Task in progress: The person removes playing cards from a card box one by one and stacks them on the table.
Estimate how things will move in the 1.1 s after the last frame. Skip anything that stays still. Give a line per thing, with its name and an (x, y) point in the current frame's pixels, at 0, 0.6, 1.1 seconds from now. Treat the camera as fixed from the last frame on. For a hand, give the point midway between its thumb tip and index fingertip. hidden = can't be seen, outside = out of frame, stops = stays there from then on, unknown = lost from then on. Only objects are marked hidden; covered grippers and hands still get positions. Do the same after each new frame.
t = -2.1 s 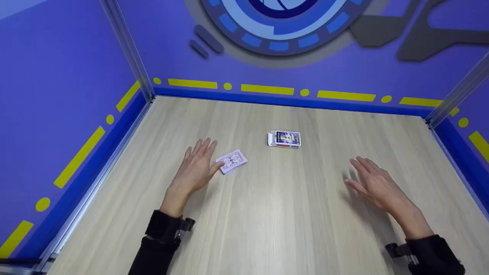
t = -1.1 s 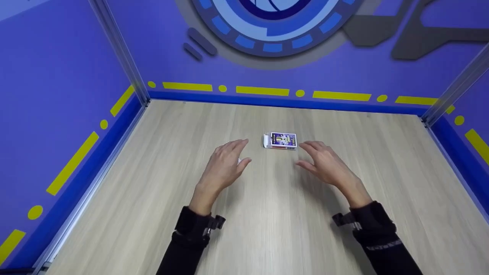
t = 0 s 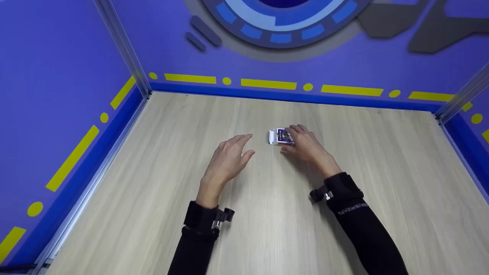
purple card box: (285, 137) (281, 139) (286, 147)
left hand: (255, 146) (261, 148) (275, 149)

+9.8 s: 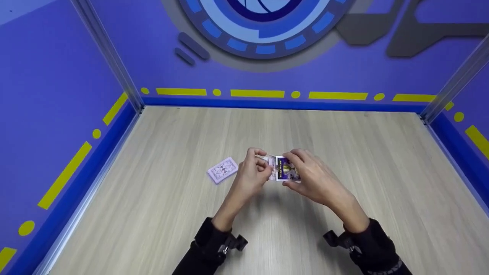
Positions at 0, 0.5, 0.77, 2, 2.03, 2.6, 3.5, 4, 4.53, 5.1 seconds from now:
purple card box: (287, 168) (291, 166) (292, 166) (299, 158) (299, 158) (299, 159) (300, 159) (299, 158) (299, 159) (295, 163)
pink-backed playing card: (271, 168) (265, 164) (265, 166) (221, 153) (222, 154) (223, 161) (227, 166) (228, 167) (229, 166) (225, 170)
left hand: (271, 164) (263, 160) (270, 170) (223, 159) (223, 159) (226, 167) (228, 176) (227, 176) (229, 169) (276, 164)
right hand: (287, 173) (290, 170) (290, 170) (300, 164) (300, 164) (300, 163) (300, 164) (300, 164) (300, 164) (296, 168)

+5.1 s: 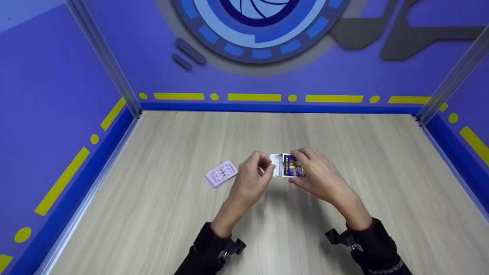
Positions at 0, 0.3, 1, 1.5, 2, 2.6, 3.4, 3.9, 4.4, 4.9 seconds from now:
purple card box: (292, 166) (287, 169) (284, 173) (285, 172) (286, 171) (290, 168) (300, 159) stops
pink-backed playing card: hidden hidden hidden (267, 171) (262, 171) (263, 167) (223, 152) (223, 161) (224, 168) (225, 170)
left hand: (273, 167) (275, 170) (273, 172) (266, 166) (270, 174) (264, 170) (224, 157) (224, 167) (225, 175) (226, 177)
right hand: (293, 170) (287, 174) (284, 177) (284, 176) (285, 175) (290, 172) (301, 165) stops

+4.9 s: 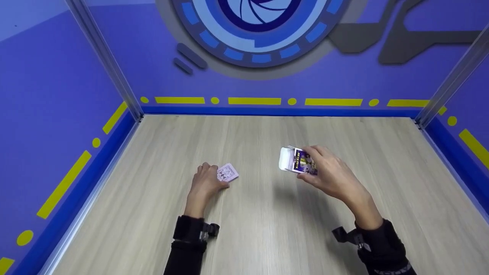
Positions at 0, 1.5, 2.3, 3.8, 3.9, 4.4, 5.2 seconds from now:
purple card box: (301, 160) (293, 166) (287, 173) (290, 171) stops
pink-backed playing card: hidden hidden hidden (264, 173) (264, 174) (254, 166) (223, 163)
left hand: (226, 181) (265, 163) (274, 169) (269, 179) (270, 179) (257, 168) (228, 166)
right hand: (302, 166) (295, 172) (286, 177) (289, 175) (288, 176) (290, 174) (292, 173)

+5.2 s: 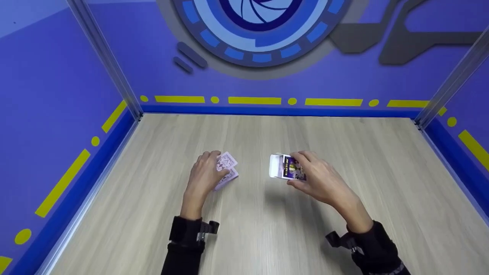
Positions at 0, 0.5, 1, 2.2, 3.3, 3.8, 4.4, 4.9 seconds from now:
pink-backed playing card: (224, 162) (227, 169) (227, 171) (223, 175) stops
left hand: (227, 165) (229, 171) (227, 175) (230, 158) (276, 169) (277, 173) (273, 173) (269, 167)

